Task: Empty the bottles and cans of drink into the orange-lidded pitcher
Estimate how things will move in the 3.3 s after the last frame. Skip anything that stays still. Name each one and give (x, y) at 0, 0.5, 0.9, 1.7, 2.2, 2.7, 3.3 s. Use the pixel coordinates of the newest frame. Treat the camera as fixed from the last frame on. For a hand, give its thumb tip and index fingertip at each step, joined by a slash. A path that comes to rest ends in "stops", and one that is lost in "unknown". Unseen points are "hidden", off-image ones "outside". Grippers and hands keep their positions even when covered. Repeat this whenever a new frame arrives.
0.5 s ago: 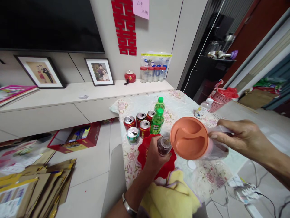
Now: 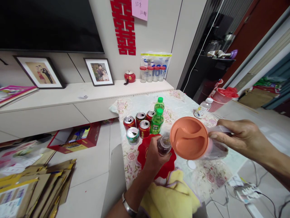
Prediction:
orange-lidded pitcher: (192, 140) (193, 140) (204, 136) (196, 132) stops
white bottle cap: (191, 164) (191, 164) (191, 164) (191, 164) (191, 164) (187, 166) (163, 142)
right hand: (208, 134)/(226, 141) (209, 133)/(224, 143) (221, 125)/(225, 136) (211, 129)/(208, 134) (203, 150)/(203, 147) (185, 166)/(183, 160) (166, 144)/(159, 139)

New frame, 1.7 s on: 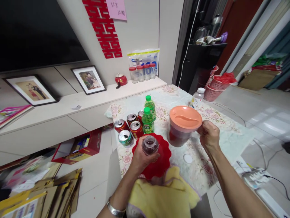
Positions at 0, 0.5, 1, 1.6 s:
white bottle cap: (188, 159) (188, 159) (181, 162) (148, 142)
right hand: (202, 120)/(200, 126) (197, 143)/(198, 140) (179, 162)/(177, 156) (153, 143)/(146, 139)

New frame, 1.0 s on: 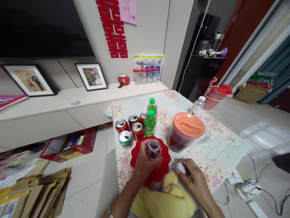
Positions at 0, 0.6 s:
white bottle cap: (181, 168) (152, 145)
right hand: (179, 168)/(177, 161) (157, 146)/(149, 142)

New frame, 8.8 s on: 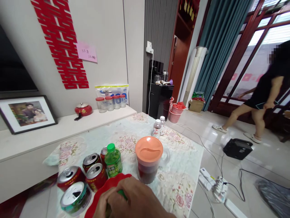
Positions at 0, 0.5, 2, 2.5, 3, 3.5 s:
orange-lidded pitcher: (149, 159) (149, 159) (154, 167) (145, 179) (139, 181) (129, 185)
green plastic bottle: (117, 203) (109, 211) hidden (117, 199) (118, 198) (119, 197)
green bottle cap: (121, 193) (156, 195) (160, 200) stops
right hand: (109, 210)/(111, 208) (155, 201)/(153, 196) (169, 154)/(174, 157) (162, 162)/(168, 162) (156, 164)/(166, 164) (150, 164)/(160, 166)

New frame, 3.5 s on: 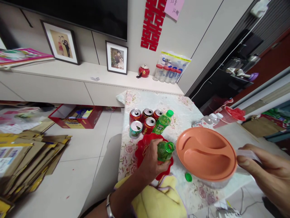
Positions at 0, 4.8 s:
right hand: (232, 155)/(235, 164) (236, 156)/(240, 154)

